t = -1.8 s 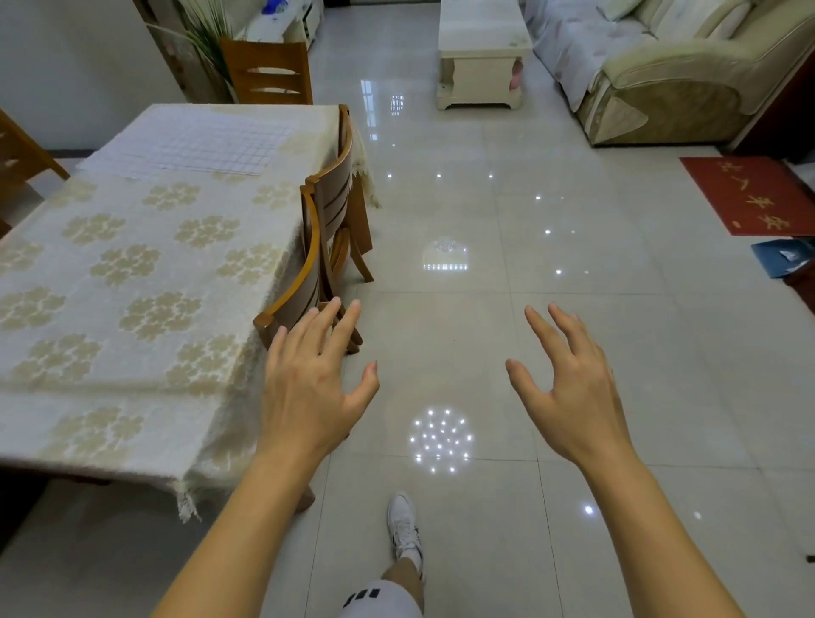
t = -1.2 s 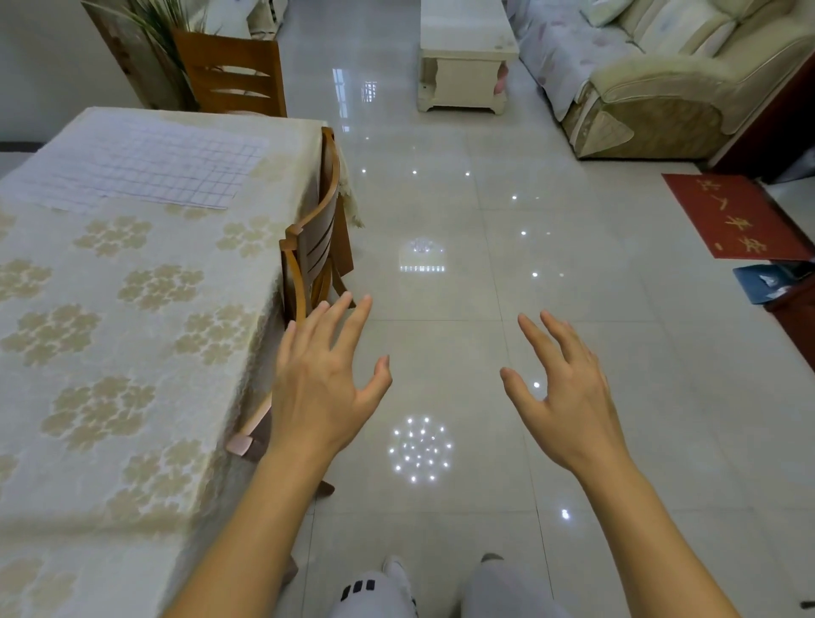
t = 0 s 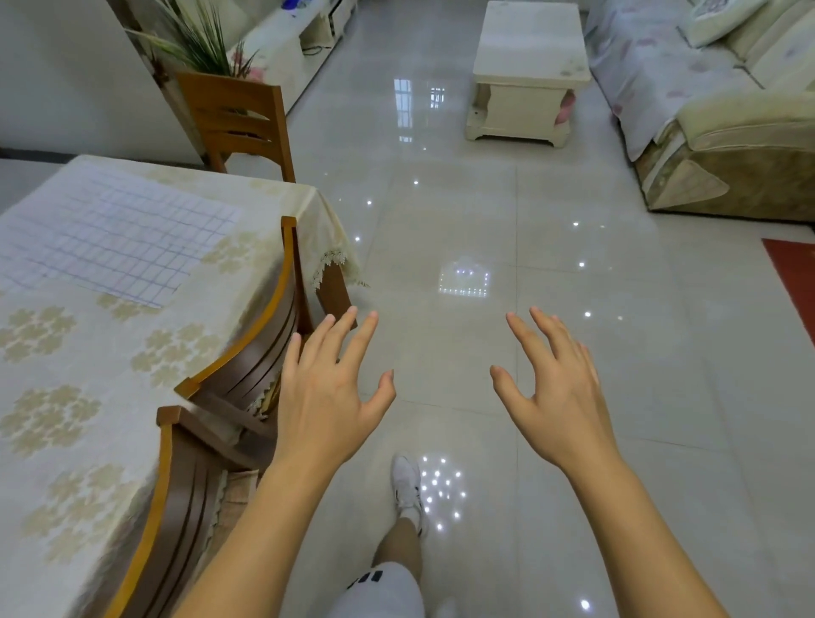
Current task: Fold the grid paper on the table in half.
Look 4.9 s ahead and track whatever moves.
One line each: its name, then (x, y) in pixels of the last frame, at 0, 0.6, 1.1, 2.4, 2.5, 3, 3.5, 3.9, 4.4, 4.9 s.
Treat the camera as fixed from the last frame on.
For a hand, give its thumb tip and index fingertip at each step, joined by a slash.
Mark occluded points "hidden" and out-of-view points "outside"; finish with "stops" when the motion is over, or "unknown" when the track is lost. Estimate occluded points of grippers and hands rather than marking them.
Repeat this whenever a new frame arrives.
left hand: (386, 373)/(368, 316) (361, 211)/(348, 180) (389, 159)/(376, 138) (264, 126)/(238, 127) (249, 123)/(224, 123) (216, 126)/(192, 130) (206, 139)/(182, 152) (235, 190)/(211, 200) (201, 253)/(178, 253) (193, 270)/(178, 264)
right hand: (499, 369)/(513, 318) (440, 200)/(448, 165) (449, 144)/(453, 124) (297, 105)/(284, 95) (281, 100)/(268, 88) (245, 110)/(231, 101) (198, 114)/(172, 112) (206, 162)/(182, 169) (217, 224)/(194, 229) (222, 241)/(197, 243)

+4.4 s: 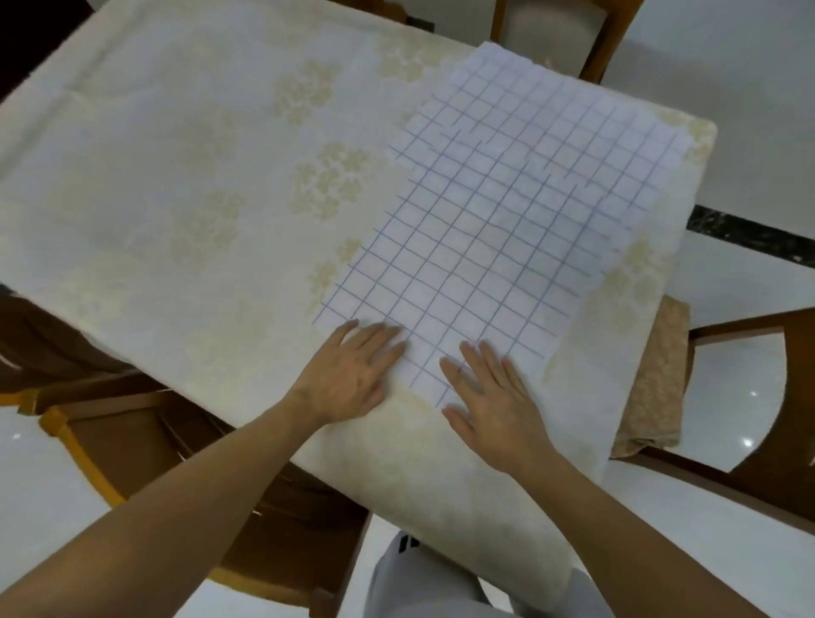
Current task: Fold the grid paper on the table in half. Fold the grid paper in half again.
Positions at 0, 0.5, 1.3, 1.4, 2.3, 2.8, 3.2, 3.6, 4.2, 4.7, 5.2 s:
white grid paper: (466, 271) (466, 271) (477, 259) (480, 266) (459, 338) (481, 423) (483, 395) (481, 370) (470, 362) (471, 360) (473, 354)
left hand: (382, 385)/(398, 344) (376, 362)/(399, 336) (395, 348)/(411, 323) (404, 366)/(414, 325) (396, 462)/(421, 430) (379, 566)/(410, 519) (396, 472)/(420, 427) (413, 326)/(417, 308) (415, 282)/(412, 259) (434, 332)/(428, 295) (440, 370)/(435, 326)
right hand: (450, 407)/(451, 363) (424, 408)/(432, 363) (457, 381)/(458, 365) (467, 383)/(465, 367) (500, 490)/(494, 444) (582, 617)/(562, 566) (608, 509)/(600, 462) (581, 365)/(569, 323) (554, 301)/(564, 270) (535, 342)/(556, 306) (515, 367)/(540, 325)

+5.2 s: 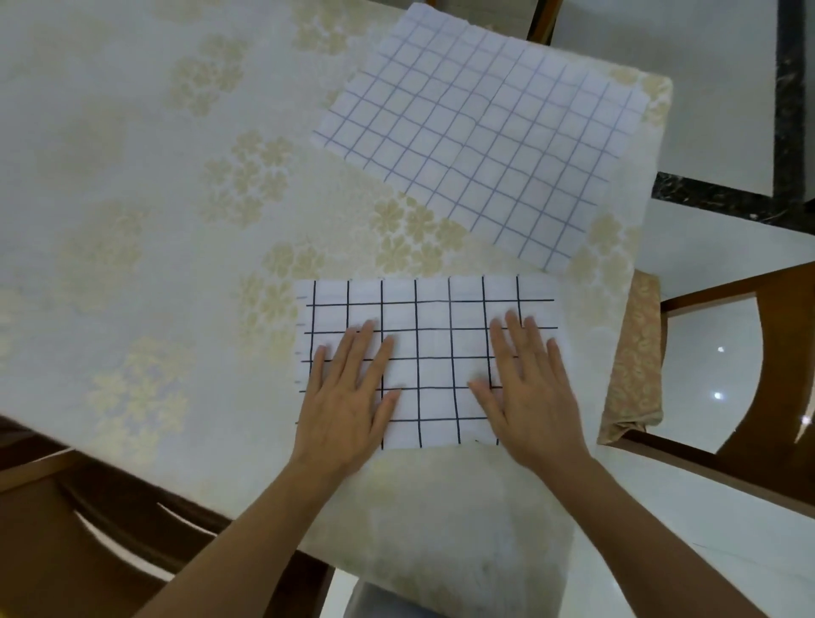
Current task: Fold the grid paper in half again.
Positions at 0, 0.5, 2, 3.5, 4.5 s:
white grid paper: (433, 362) (434, 362) (437, 354) (414, 355) (357, 398)
left hand: (393, 390)/(383, 339) (377, 408)/(366, 357) (337, 369)/(295, 338) (293, 418)/(282, 425) (216, 443)/(214, 435)
right hand: (478, 378)/(502, 325) (496, 402)/(523, 347) (461, 332)/(460, 277) (306, 356)/(290, 345) (229, 358)/(223, 365)

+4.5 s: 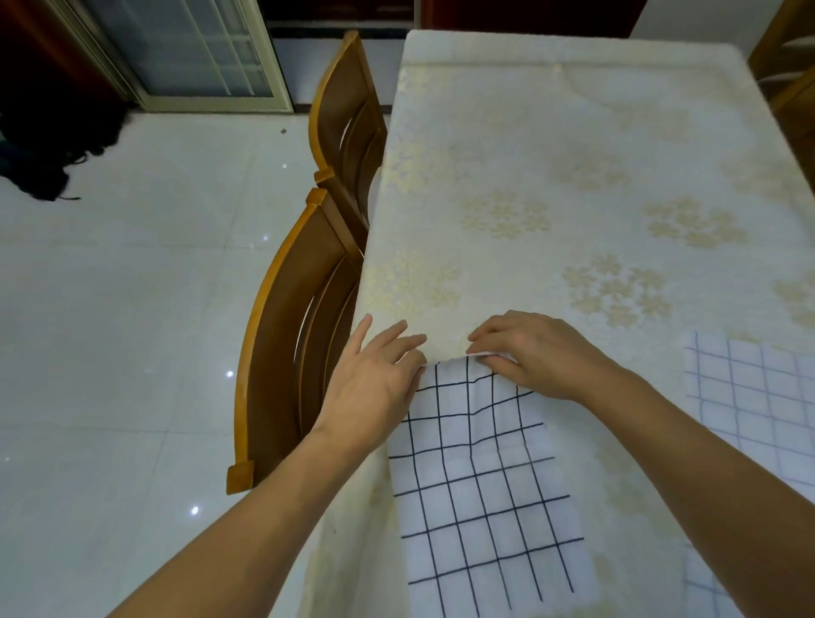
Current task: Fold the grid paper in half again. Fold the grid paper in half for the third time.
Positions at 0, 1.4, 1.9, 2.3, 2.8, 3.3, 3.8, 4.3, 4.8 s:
white grid paper: (484, 482) (481, 532) (471, 528) (480, 530) (480, 527) (492, 539) (485, 528) (484, 526) (497, 530)
left hand: (415, 372)/(419, 366) (456, 547)/(458, 494) (449, 516)/(439, 453) (467, 539)/(455, 471) (457, 543)/(450, 474) (487, 492)/(521, 483) (539, 472)/(568, 475) (549, 482)/(567, 476) (570, 495)/(574, 488)
right hand: (480, 357)/(470, 351) (519, 521)/(512, 476) (484, 486)/(509, 429) (476, 498)/(503, 446) (512, 542)/(558, 496) (573, 590)/(589, 567) (576, 552)/(588, 542) (571, 545)/(586, 547) (586, 546)/(594, 546)

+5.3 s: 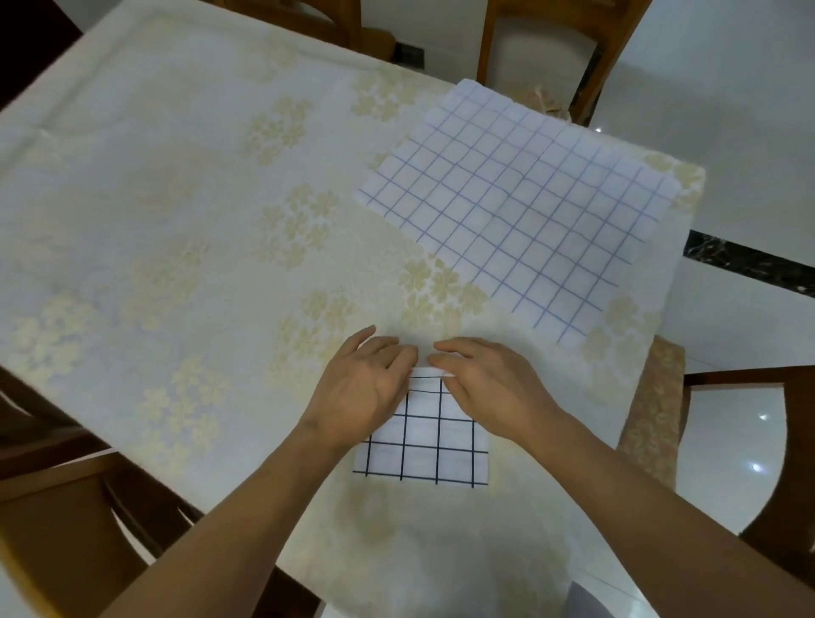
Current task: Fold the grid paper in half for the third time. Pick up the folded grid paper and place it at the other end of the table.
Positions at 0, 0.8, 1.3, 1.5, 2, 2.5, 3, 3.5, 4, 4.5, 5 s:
white grid paper: (424, 427) (429, 452) (432, 454) (434, 451) (429, 451) (424, 455) (425, 460) (428, 456) (429, 458) (424, 452) (419, 487)
left hand: (397, 372)/(402, 360) (399, 496)/(403, 475) (421, 453)/(418, 404) (425, 454)/(416, 403) (416, 464)/(403, 408) (405, 472)/(389, 415) (346, 448)/(336, 435) (360, 460)/(352, 463) (367, 462)/(364, 459) (344, 457)/(357, 447) (309, 490)/(327, 527)
right hand: (450, 381)/(435, 364) (465, 504)/(444, 474) (441, 461)/(448, 414) (444, 460)/(460, 408) (432, 461)/(451, 406) (430, 480)/(454, 418) (495, 455)/(511, 443) (482, 448)/(500, 462) (484, 450)/(486, 460) (487, 445)/(480, 430) (494, 430)/(492, 451)

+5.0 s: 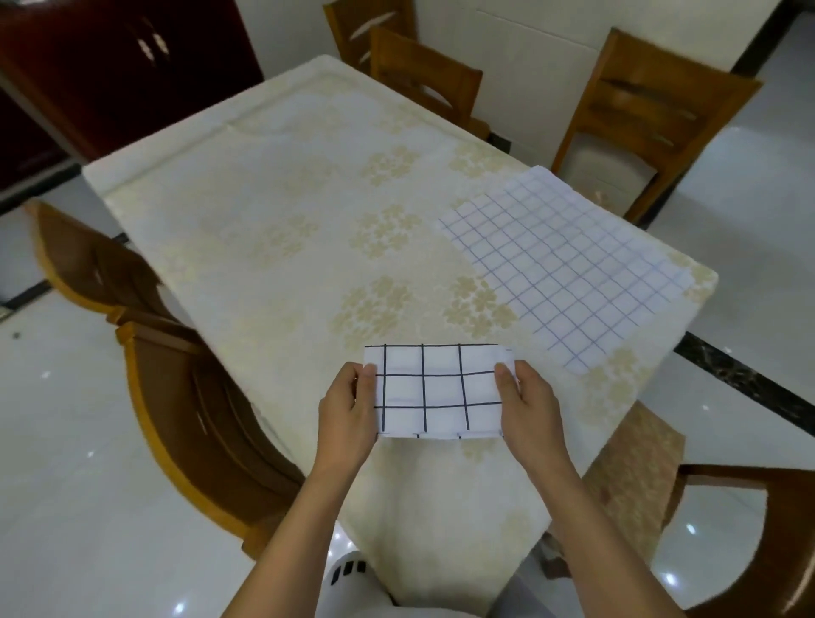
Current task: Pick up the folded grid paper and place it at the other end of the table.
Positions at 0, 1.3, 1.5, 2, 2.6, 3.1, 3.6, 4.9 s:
white grid paper: (439, 390) outside outside outside outside outside outside outside
left hand: (368, 366)/(371, 396) outside outside outside outside outside outside outside
right hand: (500, 366)/(495, 389) outside outside outside outside outside outside outside

